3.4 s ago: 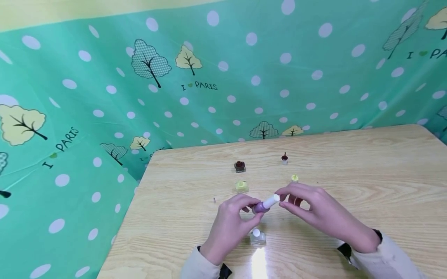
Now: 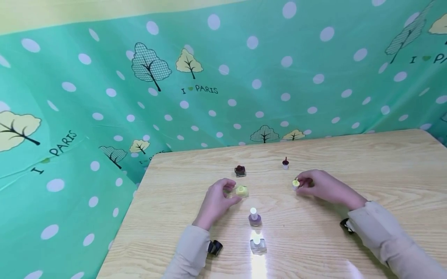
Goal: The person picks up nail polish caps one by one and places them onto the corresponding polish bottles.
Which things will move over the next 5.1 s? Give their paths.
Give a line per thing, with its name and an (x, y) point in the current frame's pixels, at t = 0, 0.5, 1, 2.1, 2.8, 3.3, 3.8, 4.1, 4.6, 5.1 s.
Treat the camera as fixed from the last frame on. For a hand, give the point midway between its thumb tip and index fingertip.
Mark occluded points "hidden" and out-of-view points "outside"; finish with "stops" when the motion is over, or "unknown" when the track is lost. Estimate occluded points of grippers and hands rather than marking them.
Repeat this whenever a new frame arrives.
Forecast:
yellow nail polish bottle: (242, 191) (241, 191) (243, 191) (245, 186) (248, 186) (251, 188) (255, 190) (256, 193) (259, 195) (259, 195)
white cap with yellow brush: (295, 184) (295, 185) (294, 182) (289, 179) (280, 182) (277, 185) (273, 188) (271, 190) stops
left hand: (236, 192) (240, 194) (240, 195) (243, 189) (247, 189) (250, 191) (254, 194) (258, 196) (261, 197) (261, 198)
right hand: (294, 189) (292, 191) (291, 188) (285, 184) (277, 188) (274, 190) (270, 193) (268, 195) (272, 198) (272, 192)

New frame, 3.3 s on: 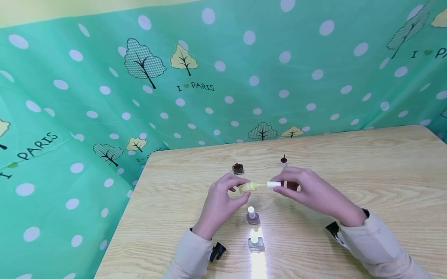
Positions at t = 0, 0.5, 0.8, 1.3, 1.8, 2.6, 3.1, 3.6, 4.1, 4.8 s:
yellow nail polish bottle: (247, 188) (251, 190) (252, 192) stops
white cap with yellow brush: (274, 184) (270, 188) stops
left hand: (247, 190) (251, 193) (255, 195) (258, 197) stops
right hand: (271, 189) (267, 192) (264, 195) (269, 198) (269, 192) stops

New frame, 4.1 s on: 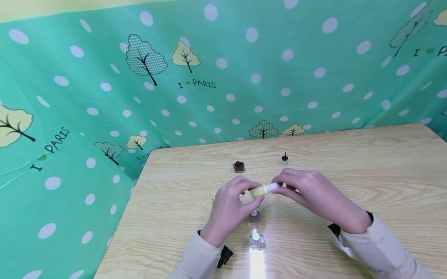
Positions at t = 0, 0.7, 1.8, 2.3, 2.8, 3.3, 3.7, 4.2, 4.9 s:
white cap with yellow brush: (272, 188) (271, 187) (269, 188) (270, 188) (261, 184) (258, 186) (254, 187) stops
left hand: (260, 194) (260, 195) (259, 193) (258, 193) (253, 192) (251, 192) (247, 195) (247, 194) (235, 185)
right hand: (272, 192) (272, 189) (270, 189) (269, 192) (272, 188) (279, 188) (286, 188) (289, 191) (294, 182)

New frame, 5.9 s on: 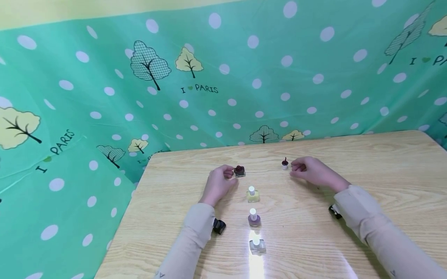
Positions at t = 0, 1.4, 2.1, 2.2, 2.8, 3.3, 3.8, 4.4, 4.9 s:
dark red nail polish bottle: (240, 171) (240, 165) (245, 166) (246, 167) (247, 169) (247, 171) (248, 171) (251, 172) (252, 173)
white cap with dark red brush: (285, 164) (286, 162) (281, 162) (280, 161) (277, 165) (273, 165) (270, 167) (266, 170) (265, 170)
left hand: (234, 175) (237, 168) (242, 169) (242, 169) (245, 171) (246, 172) (247, 173) (251, 175) (252, 175)
right hand: (290, 170) (282, 167) (278, 166) (278, 167) (273, 169) (269, 168) (266, 169) (261, 173) (260, 174)

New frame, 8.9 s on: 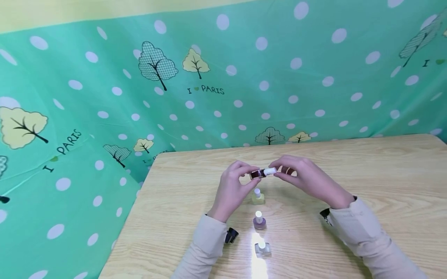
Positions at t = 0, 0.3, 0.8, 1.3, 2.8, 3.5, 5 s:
white cap with dark red brush: (270, 171) (269, 171) (270, 172) (270, 171) (271, 173) (271, 174) (260, 169)

